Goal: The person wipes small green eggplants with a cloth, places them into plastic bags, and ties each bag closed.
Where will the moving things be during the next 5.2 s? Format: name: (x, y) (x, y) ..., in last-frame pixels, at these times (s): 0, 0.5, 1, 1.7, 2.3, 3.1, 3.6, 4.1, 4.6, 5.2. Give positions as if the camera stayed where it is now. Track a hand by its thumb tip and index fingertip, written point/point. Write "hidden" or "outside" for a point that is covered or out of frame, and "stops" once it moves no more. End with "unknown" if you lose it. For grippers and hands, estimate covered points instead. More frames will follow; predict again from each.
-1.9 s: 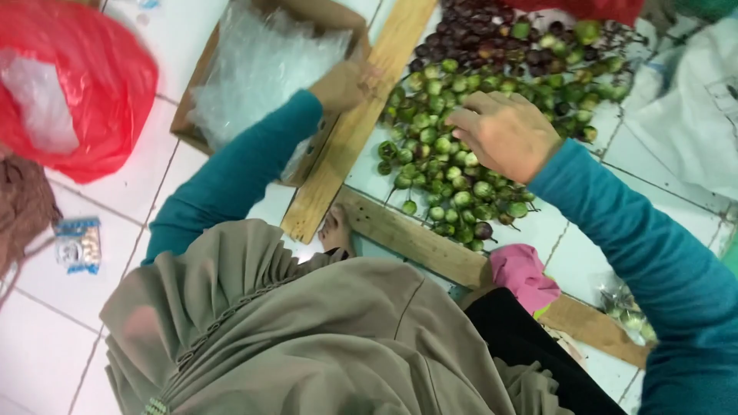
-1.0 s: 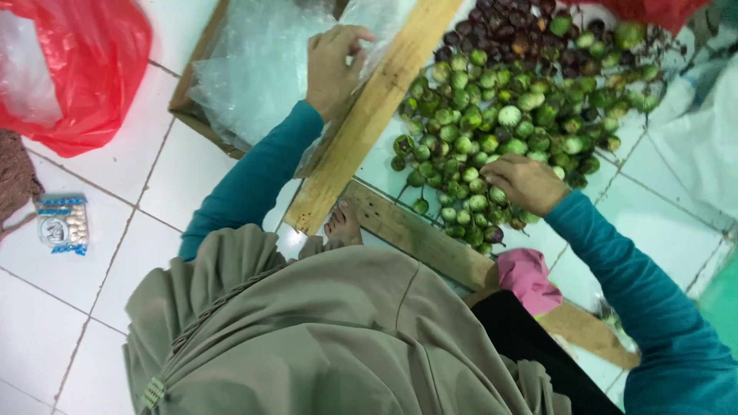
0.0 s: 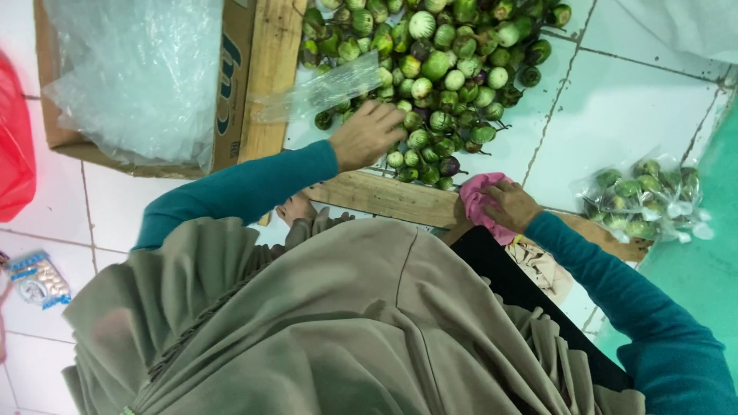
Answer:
pink cloth: (484, 203) (487, 204) (493, 139) (409, 116) (453, 133) (412, 147) (427, 123) (455, 143) (420, 140) (490, 214)
oblong green eggplant: hidden hidden (443, 138) (439, 129) (436, 119) hidden hidden (444, 124) (410, 109) (376, 94)
left hand: (395, 134)/(396, 134) (435, 151)/(447, 144) (464, 159)/(463, 138) (417, 129)/(431, 137) (416, 133)/(434, 123) (429, 159)/(446, 150) (421, 107)/(432, 101) (430, 118)/(434, 109) (436, 117)/(433, 106) (382, 90)/(378, 85)
right hand: (482, 208)/(478, 189) (480, 216)/(483, 195) (489, 166)/(492, 112) (430, 148)/(427, 101) (487, 120)/(488, 99) (434, 167)/(425, 133) (442, 163)/(434, 124) (472, 139)/(477, 115) (440, 136)/(432, 101) (490, 207)/(492, 177)

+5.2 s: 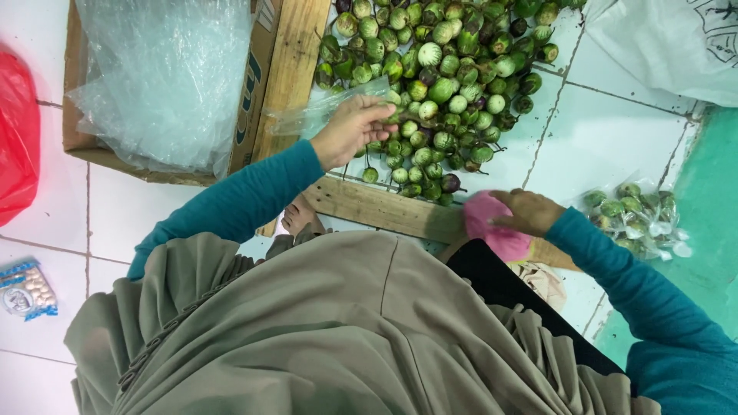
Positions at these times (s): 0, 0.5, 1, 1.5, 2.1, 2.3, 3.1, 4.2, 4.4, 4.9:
small clear plastic bag: (323, 111) (323, 111) (313, 119) (392, 137) (412, 131) (419, 134) (437, 151) (424, 105) (442, 113) (445, 110)
oblong green eggplant: (387, 113) (421, 143) (433, 133) (439, 115) (442, 115) (445, 105) (454, 131) hidden hidden hidden
left hand: (394, 109)/(389, 105) (419, 113)/(412, 128) (365, 110)/(376, 102) (419, 124)/(423, 122) (418, 98)/(415, 106) (419, 100)/(411, 110) (437, 127)/(426, 134) (437, 188)/(444, 185) (426, 197)/(437, 197) (443, 193)/(450, 184)
right hand: (490, 221)/(491, 194) (446, 150)/(443, 144) (460, 130)/(456, 128) (466, 123)/(454, 124) (477, 122)/(464, 123) (475, 118)/(464, 125) (479, 132)/(475, 126) (468, 85)/(463, 63) (488, 88)/(492, 55) (496, 204)/(498, 194)

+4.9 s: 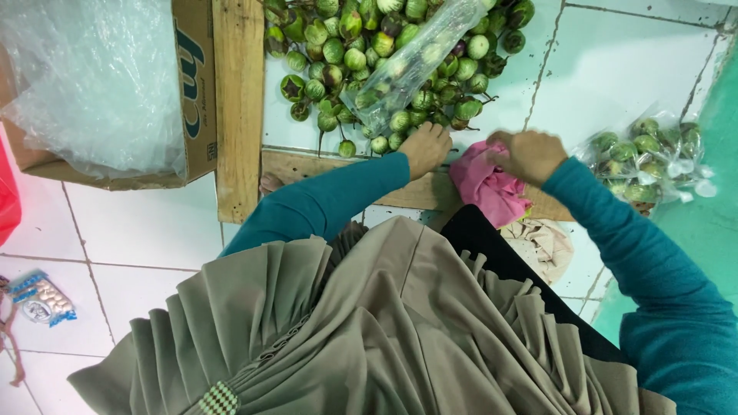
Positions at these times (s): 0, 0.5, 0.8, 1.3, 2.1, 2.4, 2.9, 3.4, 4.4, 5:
pink cloth: (489, 184) (490, 167) (534, 172) (522, 161) (481, 153) (538, 134) (523, 142) (510, 136) (506, 158) (519, 160)
purple eggplant: (442, 144) (458, 139) (490, 136) (502, 171) (471, 165) (490, 167) (498, 168) (500, 172) (506, 180) (500, 181)
left hand: (433, 153)/(440, 141) (452, 153)/(462, 126) (478, 142)/(477, 110) (485, 154)/(488, 141) (480, 159)/(471, 137) (480, 145)/(480, 140) (488, 139)/(482, 141) (490, 150)/(488, 145) (498, 165)/(499, 121) (498, 153)/(490, 122)
right hand: (488, 161)/(490, 147) (471, 172)/(478, 157) (522, 153)/(517, 143) (538, 140)/(521, 138) (480, 131)/(481, 129) (564, 130)/(539, 131) (523, 141)/(520, 135) (524, 132)/(513, 130) (498, 150)/(499, 143) (509, 146)/(514, 145)

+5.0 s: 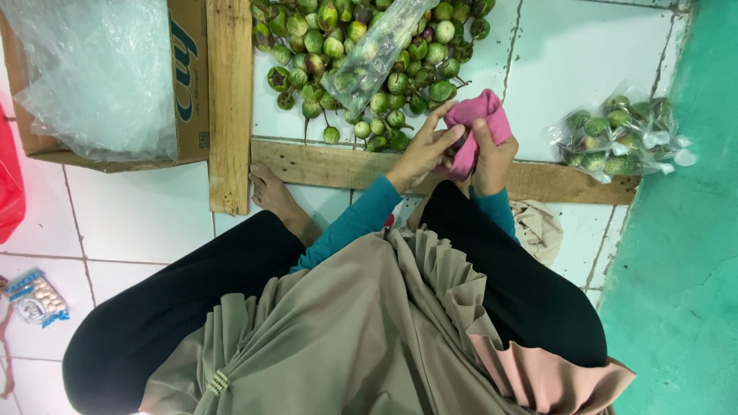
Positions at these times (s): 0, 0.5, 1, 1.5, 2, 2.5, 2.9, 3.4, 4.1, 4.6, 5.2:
pink cloth: (477, 127) (484, 129) (479, 143) (469, 151) (469, 151) (469, 151) (469, 151) (469, 151) (474, 146) (476, 135) (471, 127)
small clear plastic bag: (377, 54) (377, 54) (377, 54) (377, 54) (413, 28) (360, 72) (342, 76) (345, 50) (370, 38) stops
purple eggplant: (457, 141) (460, 145) (429, 124) (451, 72) (479, 16) (402, 3) (357, 49) (357, 56) (356, 65) stops
small round green eggplant: hidden hidden hidden hidden hidden (409, 147) (409, 147) (409, 147) (422, 143) (430, 140) (450, 141)
left hand: (463, 129)/(456, 105) (469, 124)/(462, 112) (424, 101)/(432, 101) (455, 33)/(448, 32) outside (383, 27)/(379, 24) (362, 31)/(354, 23) outside (417, 148)/(421, 147) (429, 144)/(435, 133) (462, 159)/(462, 110)
right hand: (468, 115)/(474, 116) (477, 115)/(485, 110) (457, 151)/(472, 139) (475, 63)/(468, 59) (514, 6)/(500, 6) outside (368, 23)/(366, 19) (369, 36)/(365, 2) (469, 141)/(471, 129) (471, 135)/(481, 125) (468, 114)/(474, 111)

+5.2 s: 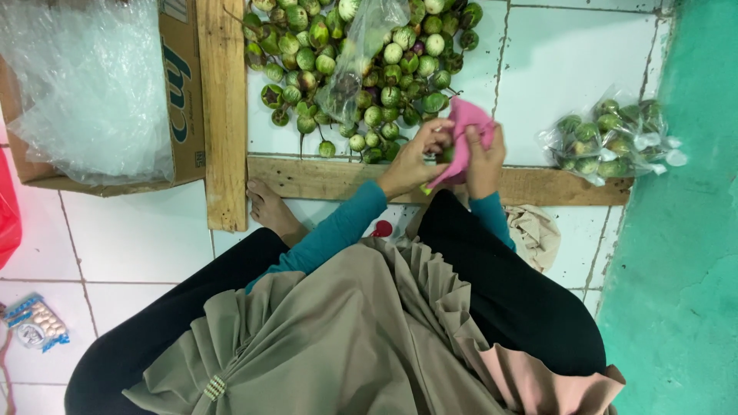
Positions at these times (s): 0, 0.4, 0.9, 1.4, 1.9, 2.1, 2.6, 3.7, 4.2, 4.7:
pink cloth: (465, 138) (459, 150) (451, 148) (454, 147) (466, 146) (490, 145) (468, 171) stops
small clear plastic bag: (360, 58) (360, 58) (360, 58) (360, 58) (360, 58) (360, 58) (360, 58) (370, 59) (332, 80) (327, 101)
left hand: (457, 169)/(454, 121) (451, 159)/(459, 112) (458, 164)/(452, 100) (455, 162)/(446, 99) (454, 168)/(458, 114) (452, 164)/(458, 108) (447, 150)/(436, 88) outside (346, 28)/(345, 36) (343, 63)/(342, 60)
right hand: (460, 125)/(467, 121) (452, 142)/(461, 132) (454, 140)/(453, 128) (445, 143)/(456, 129) (452, 135)/(466, 129) (489, 129)/(504, 122) (466, 136)/(460, 120) outside (375, 16)/(380, 1) (358, 57)/(366, 61)

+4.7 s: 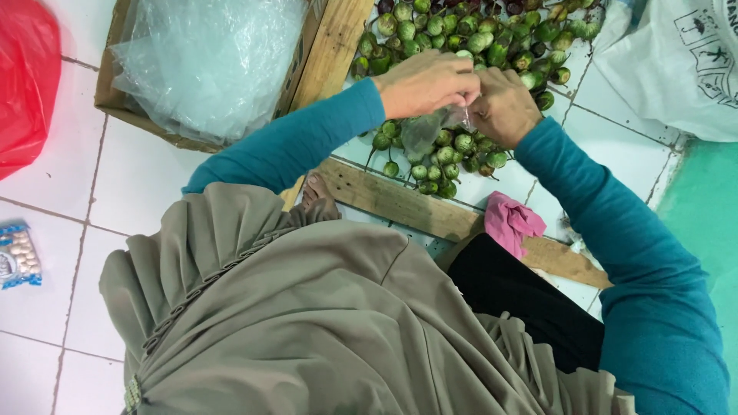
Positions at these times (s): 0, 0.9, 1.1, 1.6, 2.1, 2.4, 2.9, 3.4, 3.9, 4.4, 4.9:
small clear plastic bag: (429, 129) (442, 91) (472, 63) (591, 70) (598, 80) (582, 93) (504, 117) (476, 121) (481, 105) (469, 113) (462, 119)
purple eggplant: hidden hidden hidden (534, 99) (525, 108) (527, 116) hidden hidden hidden hidden hidden
small round green eggplant: hidden hidden hidden (558, 115) (548, 136) (541, 147) hidden hidden hidden hidden hidden
left hand: (462, 104)/(462, 102) (452, 49)/(450, 56) (482, 35)/(488, 24) (538, 153)/(538, 57) (519, 159)/(551, 84) (513, 165)/(549, 88) (489, 161)/(496, 135) (466, 159)/(456, 171) (464, 139)/(443, 146) (464, 155)/(446, 161) (459, 155)/(431, 157)
right hand: (467, 102)/(474, 108) (466, 101)/(462, 76) (508, 72)/(511, 66) (616, 63)/(644, 57) outside (650, 42)/(644, 43) (508, 106)/(506, 88) (521, 91)/(511, 66) (544, 71)/(541, 73) (521, 108)/(524, 102) (546, 96)/(551, 92)

